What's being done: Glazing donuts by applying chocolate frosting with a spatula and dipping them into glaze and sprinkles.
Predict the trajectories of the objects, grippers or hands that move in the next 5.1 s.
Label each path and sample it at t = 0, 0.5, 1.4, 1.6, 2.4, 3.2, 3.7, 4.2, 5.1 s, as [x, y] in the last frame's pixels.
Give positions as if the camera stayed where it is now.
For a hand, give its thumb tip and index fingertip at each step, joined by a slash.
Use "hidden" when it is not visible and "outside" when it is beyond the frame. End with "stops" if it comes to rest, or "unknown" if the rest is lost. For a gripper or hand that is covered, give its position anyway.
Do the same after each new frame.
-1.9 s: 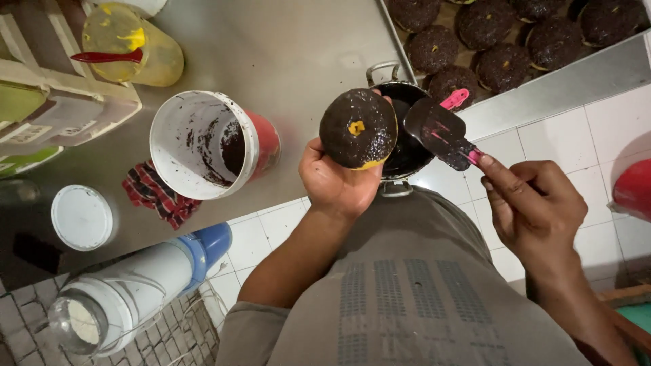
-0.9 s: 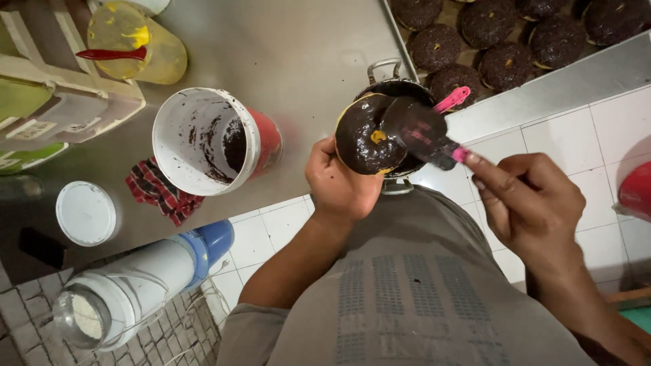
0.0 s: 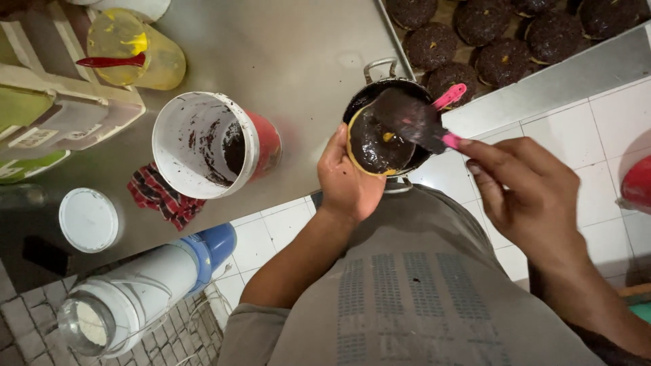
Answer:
chocolate-frosted donut: [384, 137] [365, 130] [358, 126] [362, 124] [366, 136] [390, 154] [380, 143] [363, 115] [393, 137]
pink-handled spatula: [447, 139] [452, 157] [461, 156] [437, 169] [470, 139] [477, 123] [474, 136] [442, 177] [449, 138]
left hand: [345, 125]/[375, 110] [334, 122]/[359, 108] [333, 128]/[349, 103] [333, 127]/[353, 100] [338, 130]/[358, 107] [359, 130]/[397, 115] [352, 128]/[383, 111] [337, 116]/[366, 97] [360, 124]/[391, 103]
right hand: [471, 160]/[461, 142] [475, 179]/[468, 164] [484, 178]/[480, 169] [468, 186]/[463, 173] [492, 160]/[490, 148] [501, 149]/[500, 134] [498, 157]/[496, 144] [471, 196]/[465, 182] [473, 162]/[469, 144]

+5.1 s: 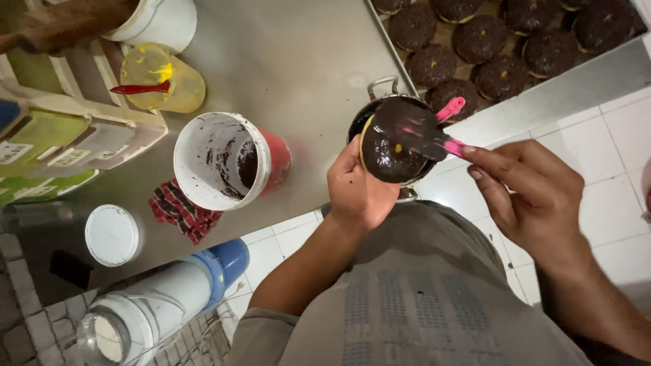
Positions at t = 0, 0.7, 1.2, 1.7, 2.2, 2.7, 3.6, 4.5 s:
chocolate-frosted donut: [395, 146] [363, 141] [361, 152] [348, 154] [288, 192] [165, 250] [100, 320] [115, 236]
pink-handled spatula: [448, 145] [437, 178] [476, 147] [432, 147] [415, 162] [415, 162] hidden hidden
left hand: [364, 135]/[391, 115] [337, 141]/[363, 118] [335, 147]/[357, 130] [322, 155]/[336, 134] [261, 195]/[269, 181] [143, 262]/[150, 235] [86, 334]/[88, 317] [96, 242]/[107, 223]
right hand: [472, 168]/[467, 150] [472, 198]/[464, 184] [497, 169]/[498, 157] [454, 160]/[444, 145] [352, 167]/[332, 138] [251, 122]/[228, 116] [191, 216]/[175, 195] [204, 180]/[208, 170]

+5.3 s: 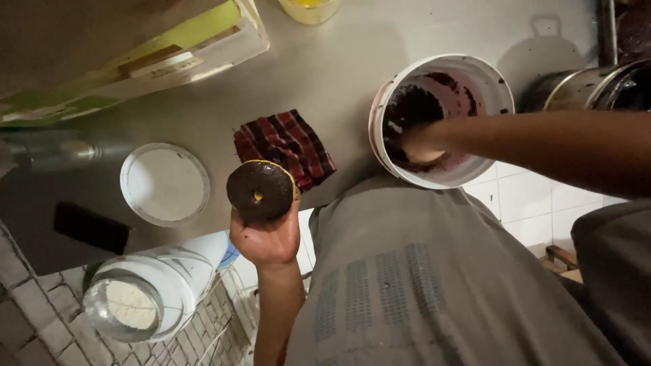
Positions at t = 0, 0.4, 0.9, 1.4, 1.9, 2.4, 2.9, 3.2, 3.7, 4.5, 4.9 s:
chocolate-frosted donut: [260, 191] [273, 193] [372, 153] [394, 135] [417, 141] [416, 140] [418, 146] [416, 141] [417, 147] [405, 140] [395, 136]
left hand: [235, 198]/[244, 182] [247, 196]/[256, 175] [333, 146]/[360, 130] [339, 124]/[384, 110] [354, 125]/[403, 108] [354, 120]/[403, 106] [358, 124]/[403, 116] [356, 124]/[407, 110] [356, 127]/[404, 118] [337, 120]/[383, 107] [329, 122]/[375, 104]
right hand: [399, 150]/[391, 149] [405, 140]/[403, 139] [462, 123]/[443, 139] [477, 154]/[467, 156] [473, 129]/[453, 129] [483, 139]/[443, 143] [486, 129]/[457, 126] [480, 144]/[455, 139] [472, 136]/[447, 124] [442, 142]/[437, 146] [428, 145]/[420, 144]

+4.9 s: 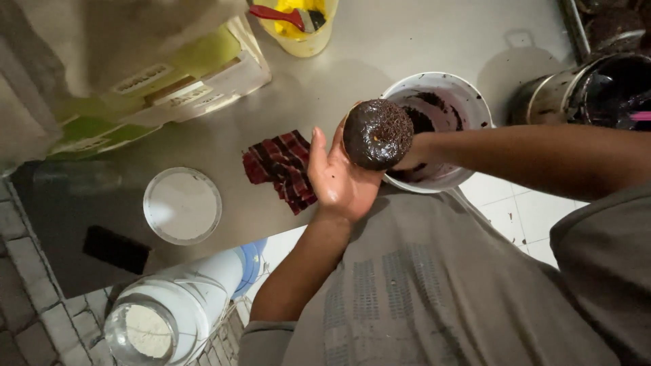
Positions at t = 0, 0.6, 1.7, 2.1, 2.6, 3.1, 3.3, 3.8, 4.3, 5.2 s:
chocolate-frosted donut: [377, 134] [399, 129] [395, 130] [388, 124] [379, 124] [388, 123] [403, 118] [400, 119] [396, 117] [384, 116]
left hand: [317, 126]/[356, 108] [339, 118]/[373, 112] [336, 118]/[383, 102] [327, 109]/[367, 88] [325, 115]/[356, 92] [349, 117]/[369, 107] [369, 115]/[392, 98] [362, 113]/[388, 97] [360, 113]/[379, 95] [346, 112]/[357, 106]
right hand: [420, 149]/[413, 150] [449, 144]/[432, 139] [436, 143]/[421, 137] [411, 157]/[409, 159] [392, 174]/[394, 168] [442, 157]/[428, 153] [449, 147]/[429, 135] [452, 128]/[429, 121] [444, 137]/[451, 152] [400, 177]/[397, 170]

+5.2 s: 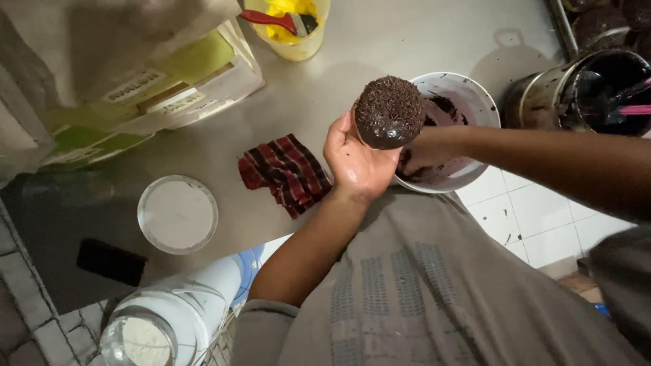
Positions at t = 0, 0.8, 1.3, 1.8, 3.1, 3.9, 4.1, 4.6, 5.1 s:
chocolate-frosted donut: [389, 113] [407, 115] [402, 112] [410, 112] [420, 122] [417, 118] [415, 112] stops
left hand: [350, 110]/[361, 104] [374, 114]/[396, 94] [367, 110]/[388, 95] [372, 108]/[386, 98] [388, 113]/[412, 100] [382, 111]/[401, 99] [378, 100]/[396, 94] stops
right hand: [403, 175]/[399, 168] [451, 121]/[432, 114] [459, 143]/[448, 138] [430, 148]/[424, 146] [443, 127]/[427, 120] [462, 149]/[457, 153] [441, 159]/[438, 160] [425, 158]/[425, 152] [449, 165]/[440, 161]

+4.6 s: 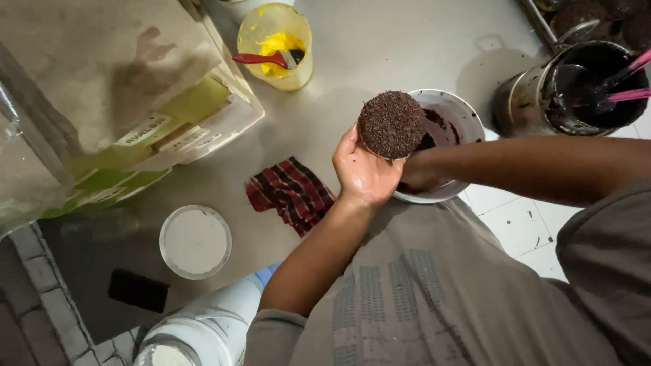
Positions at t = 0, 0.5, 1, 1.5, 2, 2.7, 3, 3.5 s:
chocolate-frosted donut: [392, 125] [393, 126] [409, 137] [408, 137] [406, 137] [411, 137] [419, 138] [420, 147]
left hand: [357, 120]/[371, 113] [358, 122]/[374, 113] [381, 134]/[408, 120] [377, 136]/[401, 121] [370, 127]/[381, 116] [365, 123]/[389, 111] [373, 125]/[407, 107] [372, 131]/[406, 116]
right hand: [422, 168]/[422, 163] [440, 173]/[432, 170] [454, 146]/[437, 137] [458, 149]/[442, 143] [422, 179]/[418, 179] [442, 192]/[437, 187] [450, 176]/[436, 170] [427, 122]/[409, 121]

